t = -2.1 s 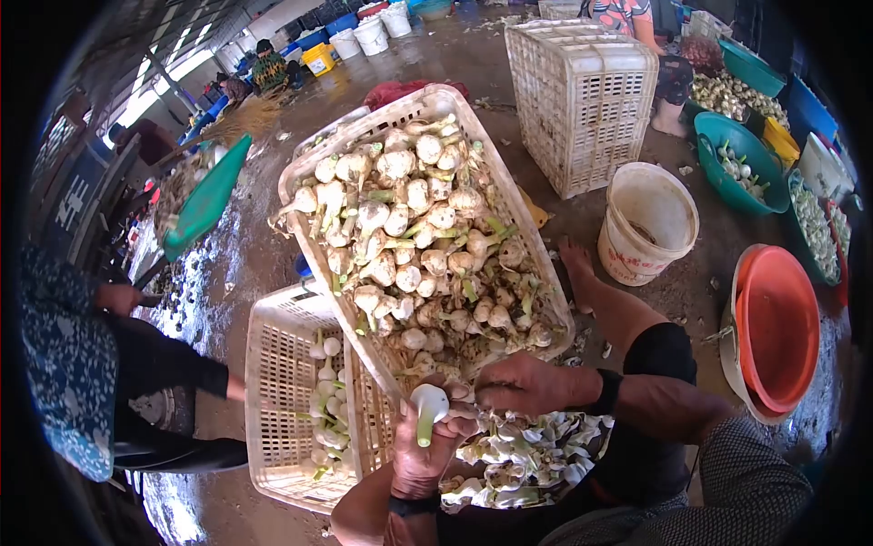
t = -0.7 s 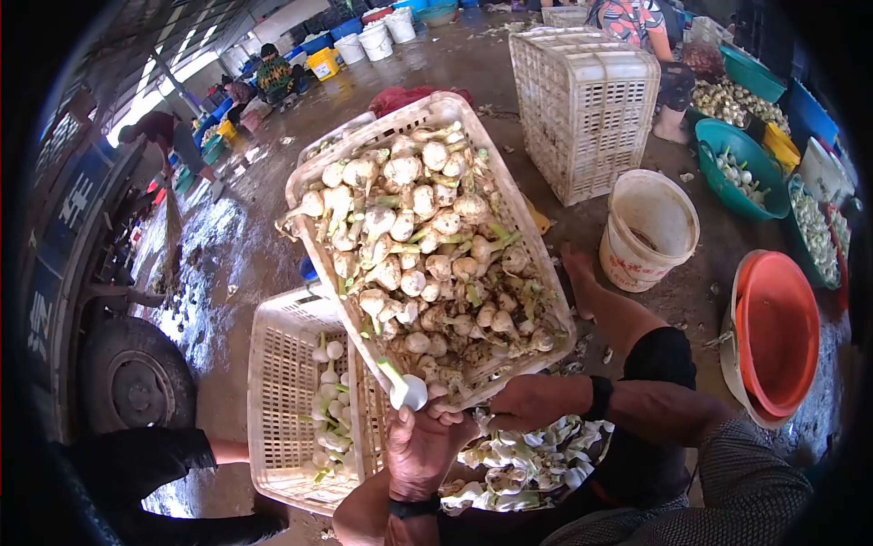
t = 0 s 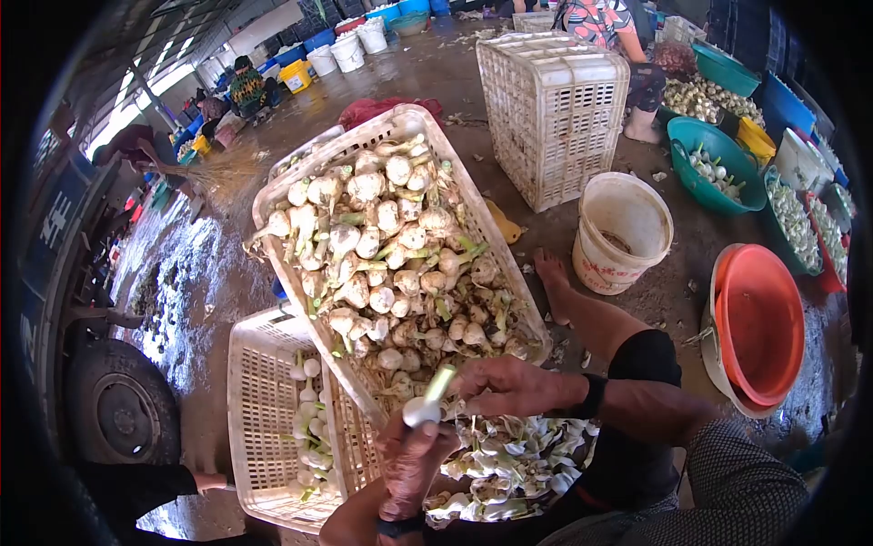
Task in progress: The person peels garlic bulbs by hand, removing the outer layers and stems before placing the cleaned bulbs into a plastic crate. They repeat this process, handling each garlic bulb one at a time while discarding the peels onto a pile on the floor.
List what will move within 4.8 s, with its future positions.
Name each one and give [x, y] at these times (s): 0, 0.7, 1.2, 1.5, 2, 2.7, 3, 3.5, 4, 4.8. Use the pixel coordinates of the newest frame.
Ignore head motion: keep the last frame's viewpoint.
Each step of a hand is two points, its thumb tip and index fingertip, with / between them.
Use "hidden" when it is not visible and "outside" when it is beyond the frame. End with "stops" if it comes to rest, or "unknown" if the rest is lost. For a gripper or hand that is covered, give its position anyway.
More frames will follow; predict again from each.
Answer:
white garlic bulb with green stem: [421, 411] [445, 415] [437, 425] [432, 430] hidden hidden hidden hidden hidden hidden
garlic bulb with long green stem: hidden hidden hidden hidden hidden hidden hidden hidden [470, 353] [422, 411]
small paring knife: hidden hidden hidden hidden [493, 364] hidden hidden hidden hidden [447, 398]
left hand: [427, 424]/[430, 409] [465, 431]/[445, 411] [453, 444]/[425, 406] [453, 450]/[428, 411] [270, 453]/[308, 412] [347, 435]/[379, 404] [364, 426]/[395, 403] [384, 423]/[402, 405] [407, 422]/[416, 406] [431, 428]/[410, 395]
right hand: [471, 406]/[466, 396] [482, 396]/[471, 389] [477, 433]/[471, 418] [470, 443]/[464, 424] [502, 361]/[508, 352] [504, 364]/[502, 352] [460, 383]/[458, 375] [478, 360]/[470, 348] [465, 355]/[475, 343] [453, 399]/[458, 410]

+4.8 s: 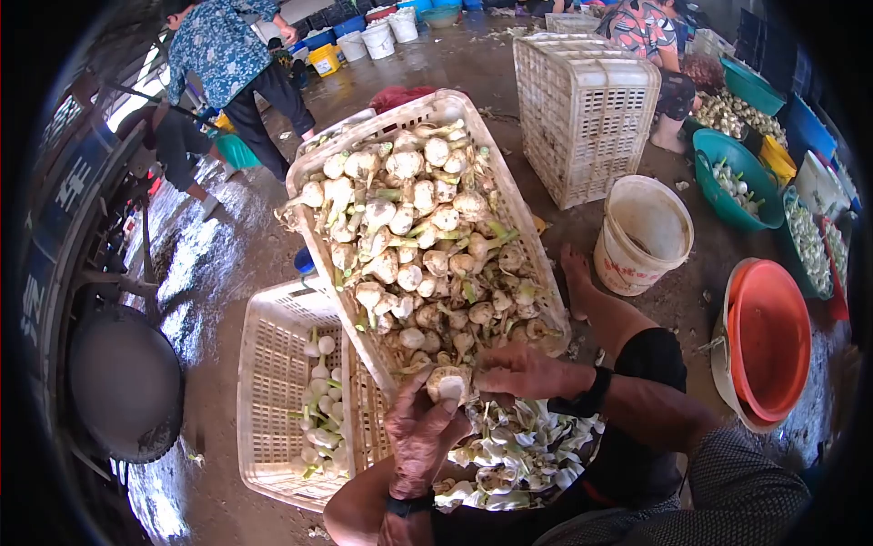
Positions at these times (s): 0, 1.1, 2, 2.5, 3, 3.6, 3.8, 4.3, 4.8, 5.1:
garlic bulb with long green stem: [447, 386] [461, 387] [424, 404] [451, 403] [451, 397] [475, 403] [478, 412] [451, 407] [459, 397] [467, 393]
small paring knife: [473, 375] [482, 380] [488, 389] [492, 395] [488, 384] hidden hidden hidden hidden hidden
left hand: [457, 403]/[437, 369] [470, 408]/[450, 378] [387, 413]/[415, 377] [424, 406]/[445, 378] [429, 402]/[454, 381] [475, 414]/[472, 382] [477, 427]/[484, 391] [466, 434]/[449, 381] [477, 422]/[452, 375] [471, 414]/[460, 377]
right hand: [479, 376]/[482, 388] [486, 387]/[494, 385] [508, 412]/[509, 409] [504, 403]/[498, 396] [509, 392]/[509, 406] [496, 374]/[500, 369] [501, 360]/[508, 355] [496, 389]/[495, 396] [492, 394]/[484, 408] [497, 401]/[483, 404]

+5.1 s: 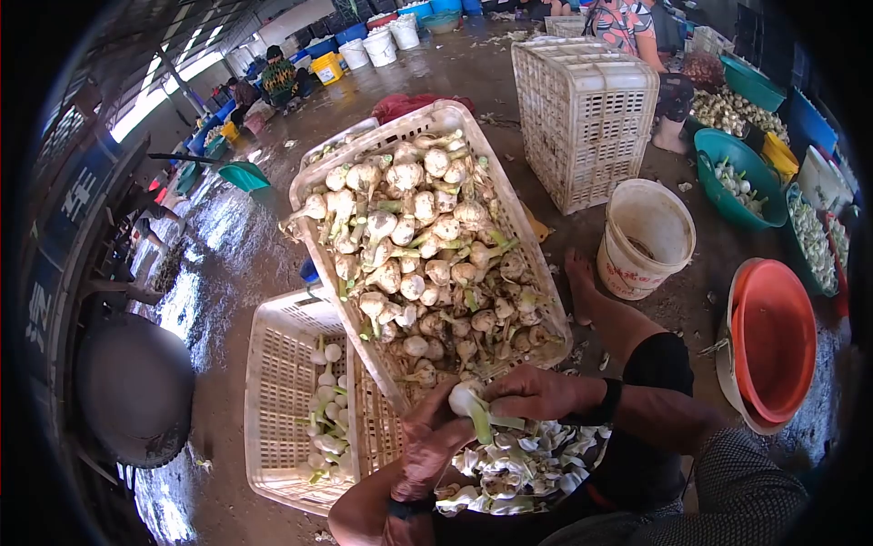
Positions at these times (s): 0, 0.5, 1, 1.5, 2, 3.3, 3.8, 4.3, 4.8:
garlic bulb with long green stem: [467, 400] [474, 409] [448, 438] hidden hidden hidden hidden hidden hidden
garlic bulb with green stem: hidden hidden hidden hidden hidden [468, 400] [475, 398] [470, 404] [435, 415]
small paring knife: hidden hidden hidden hidden hidden [490, 382] [493, 388] [495, 383] [476, 407]
left hand: [470, 421]/[460, 384] [485, 432]/[479, 387] [466, 449]/[453, 411] [245, 453]/[261, 399] [345, 422]/[381, 388] [467, 410]/[456, 391] [483, 414]/[469, 393] [470, 418]/[456, 391] [415, 415]/[429, 384]
right hand: [495, 409]/[483, 411] [502, 424]/[504, 429] [505, 380]/[491, 379] [510, 430]/[519, 421] [543, 310]/[540, 303] [497, 395]/[498, 385] [501, 396]/[504, 390] [506, 396]/[508, 391] [496, 411]/[496, 413]

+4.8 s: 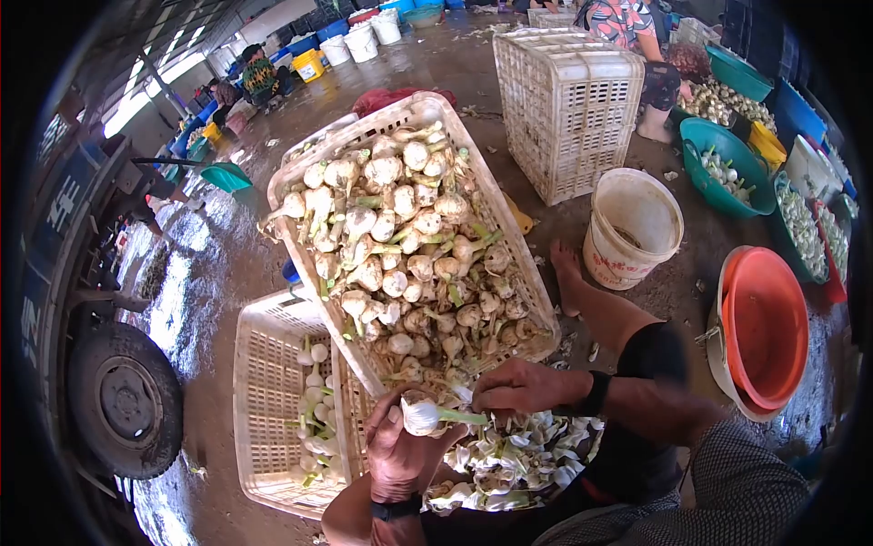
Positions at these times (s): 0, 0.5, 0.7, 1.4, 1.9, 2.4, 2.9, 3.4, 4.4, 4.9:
garlic bulb with green stem: [421, 416] [432, 414] [439, 405] [451, 404] [454, 411] [449, 416] [457, 407] [455, 402] [272, 412] hidden
left hand: [399, 418]/[414, 384] [413, 419]/[432, 383] [413, 410]/[437, 378] [456, 417]/[446, 383] [467, 418]/[461, 404] [447, 421]/[438, 402] [470, 415]/[462, 396] [469, 422]/[455, 386] [263, 441]/[288, 393] [321, 429]/[361, 394]
right hand: [484, 409]/[485, 411] [491, 416]/[498, 432] [493, 402]/[498, 424] [479, 386]/[482, 388] [477, 407]/[472, 401] [487, 352]/[487, 355] [471, 401]/[467, 396] [474, 377]/[472, 386] [509, 415]/[513, 408] [459, 392]/[450, 372]

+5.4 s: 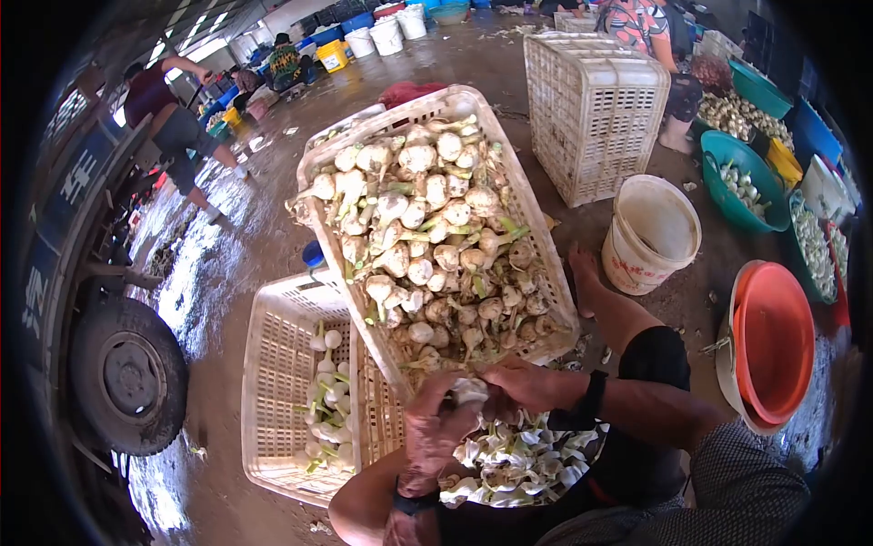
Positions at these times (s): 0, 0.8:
right hand: [481, 367]/[481, 400] [498, 392]/[505, 387]

